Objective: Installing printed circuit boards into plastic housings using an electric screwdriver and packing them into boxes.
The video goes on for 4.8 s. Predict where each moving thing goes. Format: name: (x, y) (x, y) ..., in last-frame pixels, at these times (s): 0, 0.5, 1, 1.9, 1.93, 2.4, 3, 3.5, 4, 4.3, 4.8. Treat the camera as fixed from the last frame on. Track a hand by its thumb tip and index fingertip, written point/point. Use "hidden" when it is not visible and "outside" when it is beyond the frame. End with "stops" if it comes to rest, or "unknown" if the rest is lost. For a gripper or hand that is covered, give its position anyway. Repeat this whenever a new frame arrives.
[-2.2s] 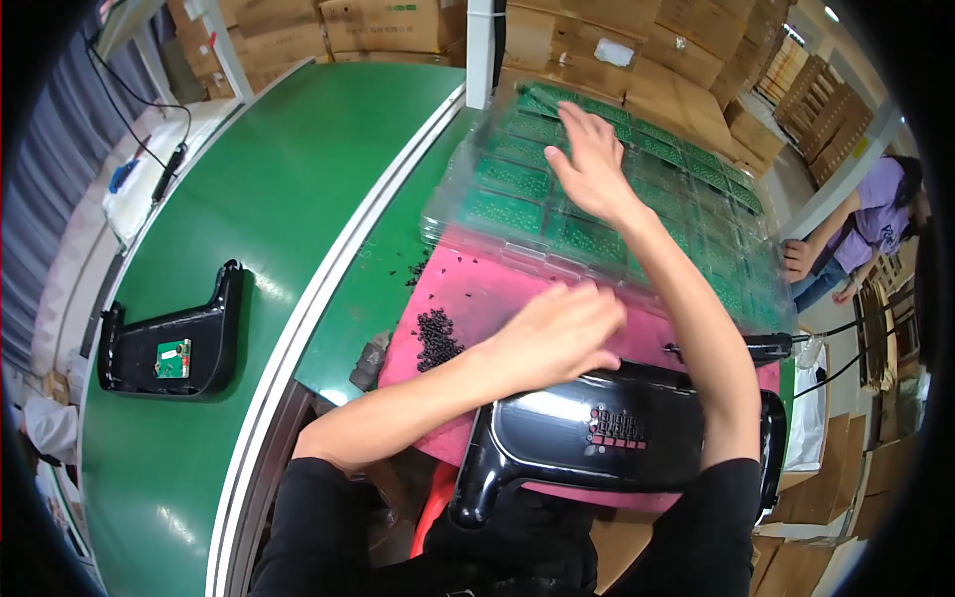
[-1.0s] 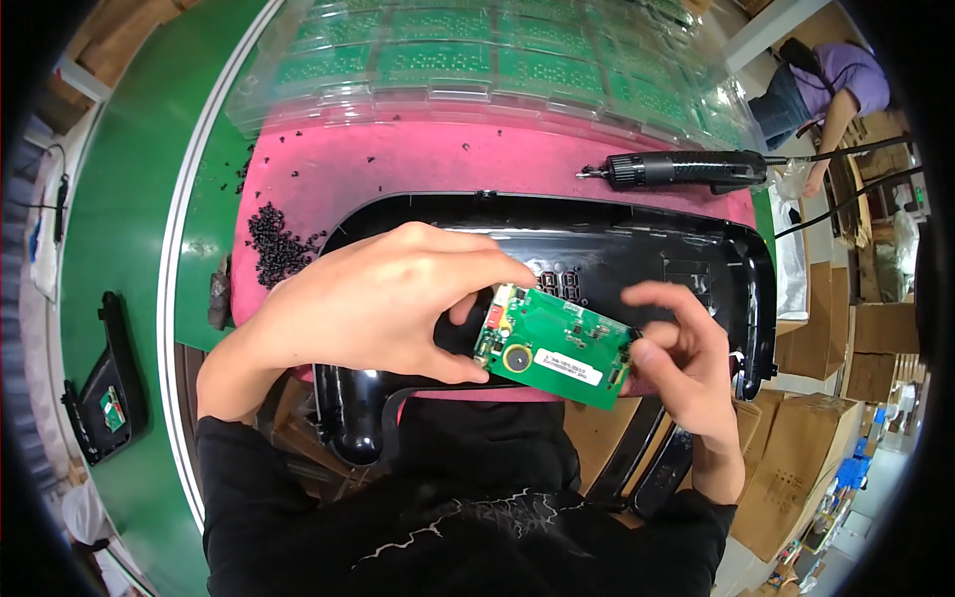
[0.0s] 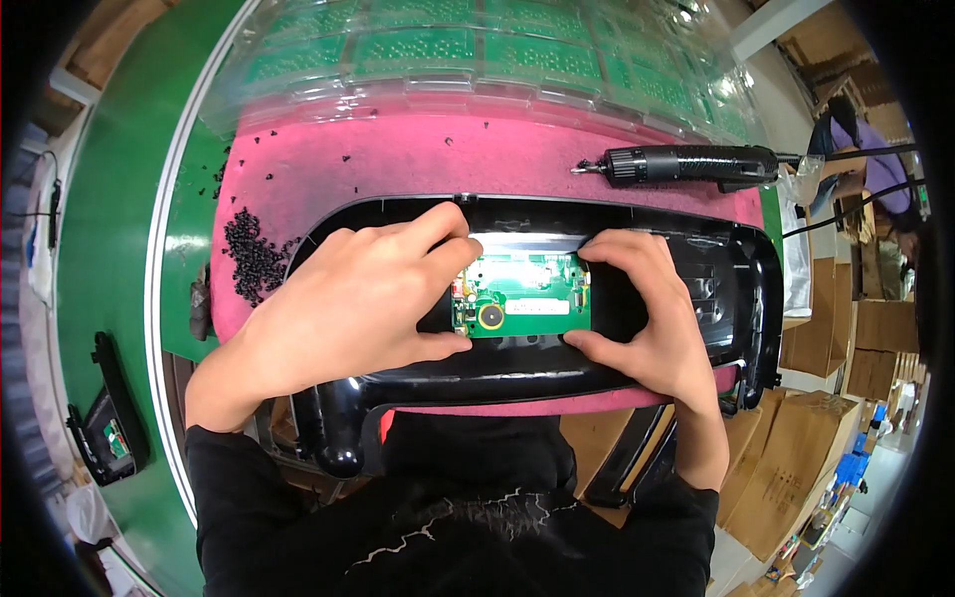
black electric screwdriver: (686, 164) (686, 164) (686, 164) (744, 374) (740, 384) (652, 393) (672, 422) (675, 354) (671, 376) (674, 350) (533, 509)
left hand: (442, 334)/(466, 255) (451, 335)/(463, 258) (354, 162)/(340, 152) (491, 275)/(483, 251) (490, 275)/(484, 251) (473, 288)/(471, 261) (473, 310)/(475, 298) (466, 317)/(463, 303) (466, 309)/(468, 295) (464, 309)/(469, 296) (477, 309)/(483, 293)
right hand: (586, 331)/(595, 257) (589, 334)/(596, 250) (760, 166)/(765, 137) unknown

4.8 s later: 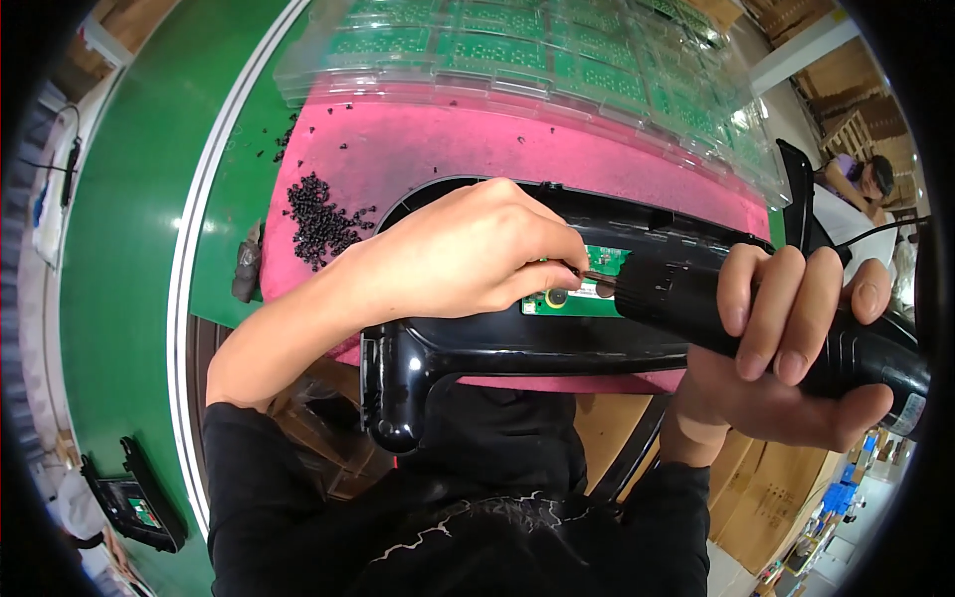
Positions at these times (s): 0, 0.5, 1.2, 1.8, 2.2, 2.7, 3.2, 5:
black electric screwdriver: (768, 325) (751, 286) (715, 201) (767, 252) (750, 279) (715, 280) (751, 292) (774, 290)
left hand: (567, 279)/(572, 264) (556, 255)/(560, 240) (543, 206)/(539, 196) (572, 265)/(563, 240) (567, 252)/(572, 224) (546, 235)/(575, 209) (558, 274)/(586, 242) (538, 317)/(568, 248)
right hand: (879, 419)/(868, 296) (849, 386)/(805, 221) (686, 194)/(651, 137) (901, 291)/(844, 190) (836, 299)/(755, 205) (660, 330)/(632, 243) (727, 337)/(729, 223) (757, 282)/(764, 231)

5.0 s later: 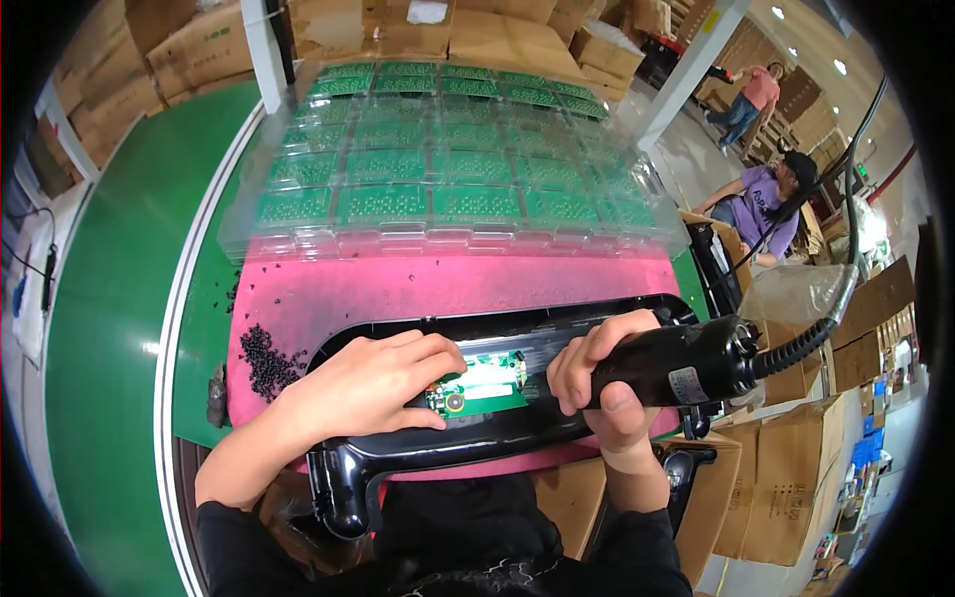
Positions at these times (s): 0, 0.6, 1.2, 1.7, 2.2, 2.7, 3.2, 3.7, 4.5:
black plastic housing: (485, 388) (485, 388) (485, 388) (485, 388) (485, 388) (485, 388) (498, 380) (539, 360) hidden
green circuit board: (477, 384) (477, 384) (477, 384) (477, 384) (477, 384) (477, 384) (473, 378) (439, 367) hidden
black electric screwdriver: (654, 369) (635, 396) (708, 396) (669, 354) (640, 333) (640, 329) (624, 270) stops
left hand: (440, 423)/(458, 367) (447, 411)/(440, 397) (470, 427)/(483, 365) (445, 417)/(461, 358) (444, 417)/(458, 360) (441, 358)/(444, 326) (413, 336)/(411, 310) (381, 322)/(357, 316) (35, 381)/(35, 363)
right hand: (590, 393)/(608, 339) (661, 449)/(614, 368) (743, 425)/(686, 356) (657, 367)/(628, 326) (582, 361)/(579, 317) (599, 364)/(581, 322) (689, 301)/(669, 283) (660, 486)/(666, 486) (582, 519)/(602, 522)

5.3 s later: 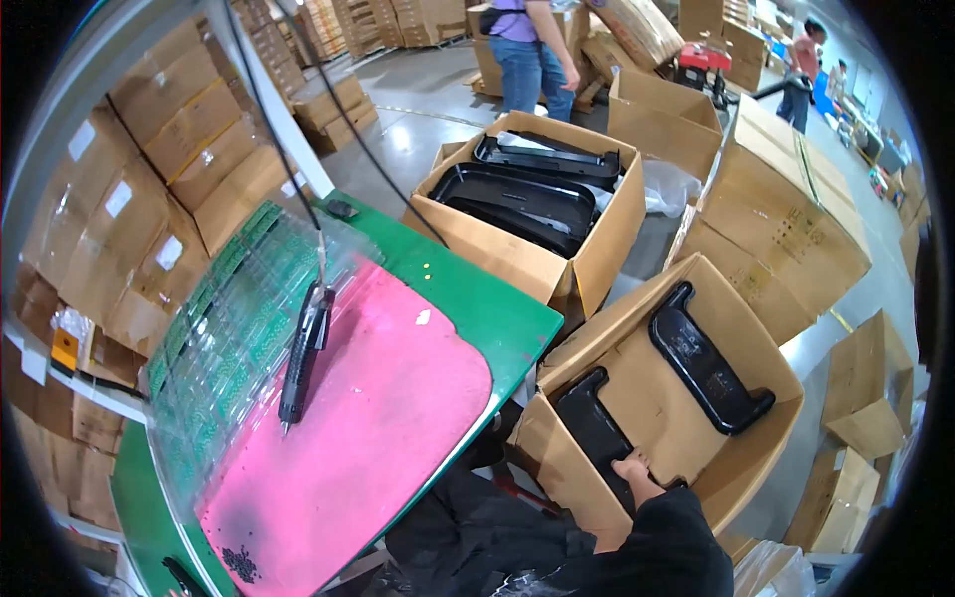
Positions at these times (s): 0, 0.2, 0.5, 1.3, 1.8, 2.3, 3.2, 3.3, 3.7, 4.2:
black plastic housing: (182, 576) (170, 586) outside stops
black plastic housing: (601, 440) (597, 433) (632, 425) (400, 473) (336, 487) (344, 490) (357, 478) stops
green circuit board: hidden hidden hidden hidden hidden (244, 241) (209, 475) (215, 484) (327, 574) (318, 526)
left hand: outside/(162, 596) (163, 592)/(154, 580) (168, 569)/(161, 561) (293, 505)/(271, 468) (266, 493)/(260, 490) (269, 495)/(261, 497) (230, 507)/(225, 478) (240, 519)/(255, 499) (329, 590)/(349, 569) (321, 559)/(294, 507)
right hand: (611, 462)/(639, 445) (619, 446)/(629, 450) (670, 430)/(676, 437) (477, 486)/(476, 478) (247, 325)/(231, 314) (263, 264)/(248, 261) (283, 522)/(204, 462) (294, 528)/(211, 463) (362, 540)/(332, 528) (360, 490)/(351, 473)

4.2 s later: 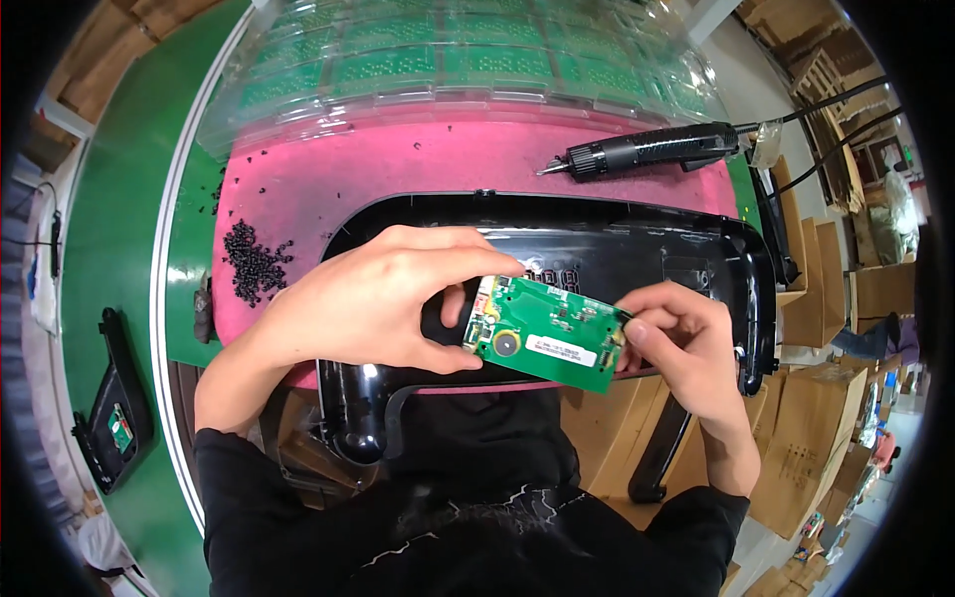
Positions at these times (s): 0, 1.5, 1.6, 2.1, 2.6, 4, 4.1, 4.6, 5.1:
black electric screwdriver: (651, 151) (651, 151) (651, 151) (651, 151) (659, 116) (652, 194) (651, 199) (704, 238) (714, 210)
green circuit board: (546, 333) (533, 281) (532, 278) (515, 267) stops
left hand: (465, 359)/(525, 274) (475, 315)/(484, 248) (475, 316)/(483, 247) (307, 126)/(296, 126) (269, 144)/(262, 137) (454, 227)/(438, 192) (450, 222)/(442, 191) (441, 195)/(441, 175) (462, 264)/(463, 248)
right hand: (627, 336)/(619, 303) (596, 318)/(595, 243) (595, 318)/(592, 241) (741, 163)/(751, 126) (684, 79)/(696, 45) (749, 122)/(671, 56) (743, 132)/(665, 62) (800, 210)/(716, 111) (713, 155)/(680, 128)

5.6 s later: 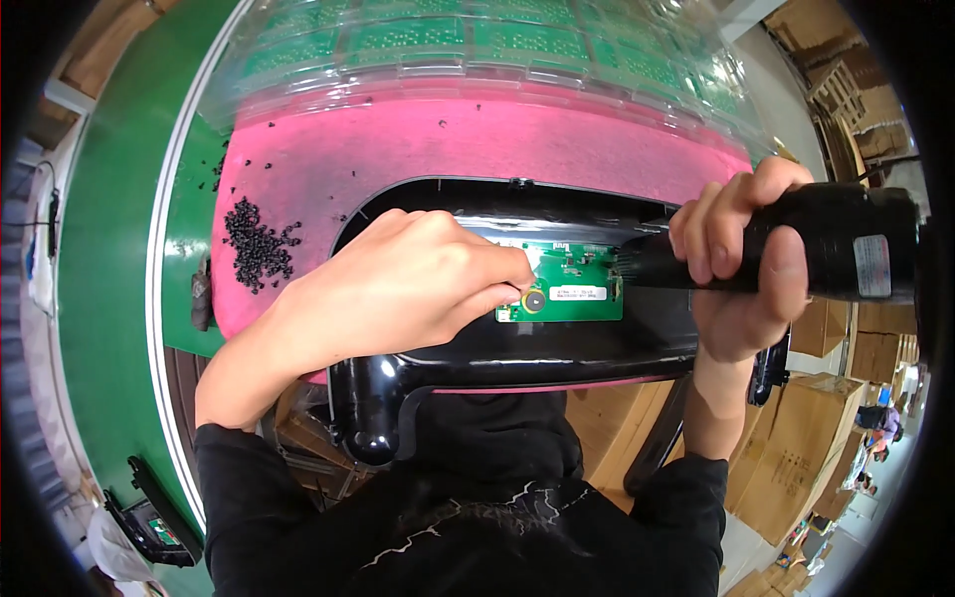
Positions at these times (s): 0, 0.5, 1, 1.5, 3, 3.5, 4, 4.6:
black electric screwdriver: (768, 246) (766, 324) (714, 259) (688, 222) (744, 330) (736, 341) (775, 312) (771, 295)
left hand: (500, 297)/(507, 284) (537, 303)/(523, 280) (499, 260)/(500, 243) (495, 236)/(474, 219) (515, 293)/(506, 270) (496, 280)/(498, 243) (260, 179)/(262, 159) (372, 145)/(372, 133)
right hand: (788, 232)/(753, 188) (876, 462)/(872, 316) (886, 331)/(807, 176) (668, 234)/(642, 141) (862, 469)/(860, 329) (840, 476)/(830, 322) (798, 339)/(771, 256) (796, 333)/(749, 248)

